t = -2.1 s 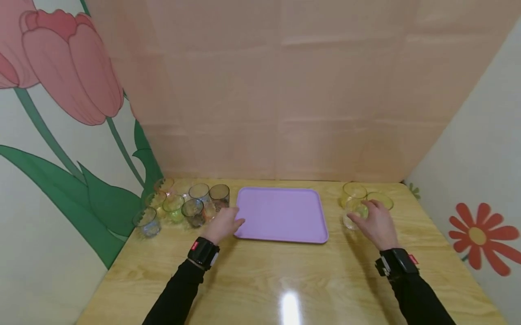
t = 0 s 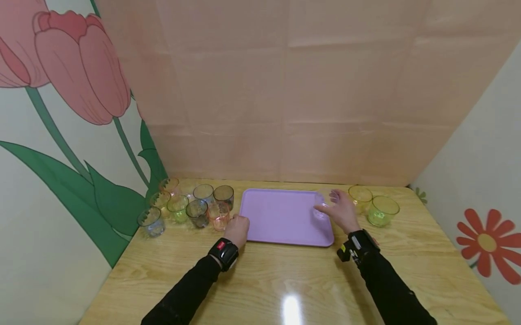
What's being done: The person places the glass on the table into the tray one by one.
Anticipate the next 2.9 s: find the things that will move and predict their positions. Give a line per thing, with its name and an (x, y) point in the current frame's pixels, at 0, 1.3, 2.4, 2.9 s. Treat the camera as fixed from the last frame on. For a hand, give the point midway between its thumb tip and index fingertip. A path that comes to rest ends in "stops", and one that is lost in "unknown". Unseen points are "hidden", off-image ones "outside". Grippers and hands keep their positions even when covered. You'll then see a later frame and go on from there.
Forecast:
clear glass: (325, 206) (316, 198) (316, 194) (316, 191)
right hand: (338, 198) (330, 193) (327, 188) (327, 187)

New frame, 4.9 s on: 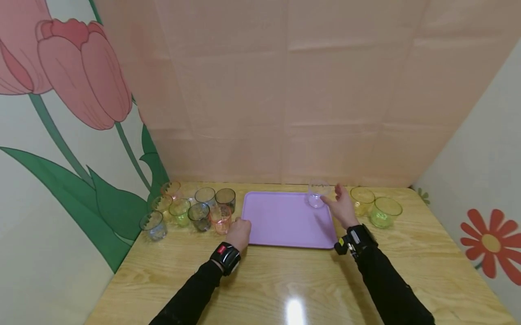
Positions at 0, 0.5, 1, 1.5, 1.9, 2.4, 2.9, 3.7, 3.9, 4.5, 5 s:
green glass: (385, 212) (385, 212) (385, 212) (385, 212) (382, 212) (382, 212) (384, 212) (388, 204) (385, 203) (361, 202) (335, 205)
right hand: (345, 190) (363, 186) (386, 186) (400, 195) (401, 200) (397, 205) (399, 203) (399, 196) (395, 195) (369, 195) (345, 198)

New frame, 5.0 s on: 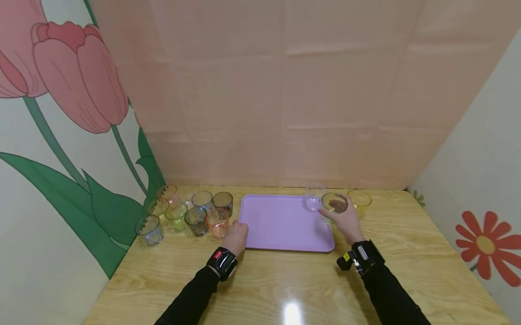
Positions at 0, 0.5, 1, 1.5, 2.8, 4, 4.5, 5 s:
green glass: (333, 208) (325, 209) (322, 212) stops
right hand: (342, 201) (333, 202) (331, 206) (330, 210) (336, 206) (368, 194) (373, 196) (374, 197)

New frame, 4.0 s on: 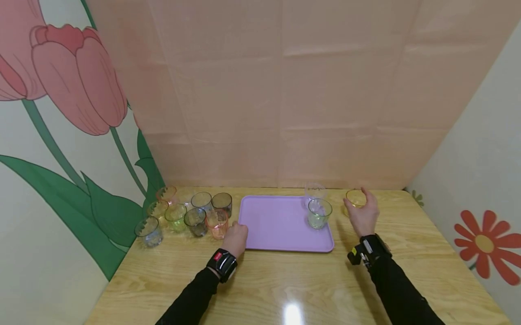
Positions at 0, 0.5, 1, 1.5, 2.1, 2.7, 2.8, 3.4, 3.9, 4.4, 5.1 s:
yellow glass: (356, 202) (356, 203) (356, 204) (356, 203) (355, 205) (355, 205) (355, 205) (356, 205) (353, 207) (350, 209) (341, 215)
right hand: (367, 194) (371, 196) (373, 197) (372, 198) (371, 199) (370, 197) (370, 197) (368, 196) (364, 199) (360, 200) (350, 207)

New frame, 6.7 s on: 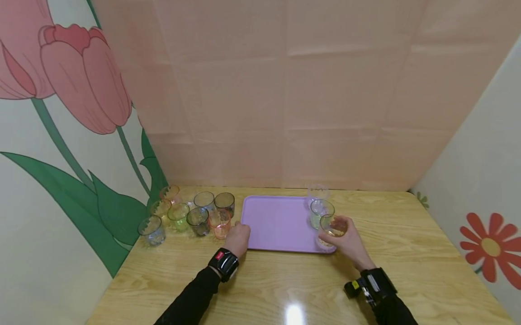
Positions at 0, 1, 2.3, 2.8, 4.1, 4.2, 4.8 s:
left hand: (257, 233) (257, 233) (257, 233) (257, 234) (253, 238) (254, 237) (247, 223)

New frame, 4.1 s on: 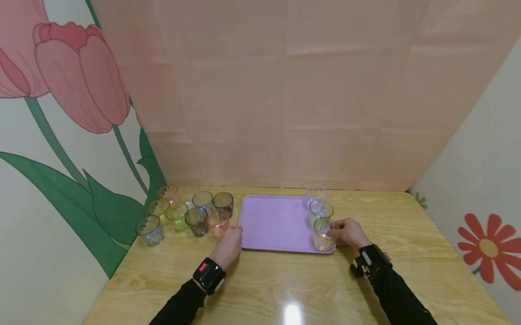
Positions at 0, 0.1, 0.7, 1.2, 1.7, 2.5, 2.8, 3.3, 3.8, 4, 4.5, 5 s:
pink glass: (218, 223) (218, 223) (218, 223) (220, 221) (221, 221) (232, 218) (241, 216) (256, 213) (269, 211) (274, 208) (281, 204) (285, 197)
left hand: (252, 238) (253, 237) (246, 223) (237, 219) (236, 220) (249, 218) (256, 214) (270, 207) (285, 204) (290, 202) (299, 198) (301, 190)

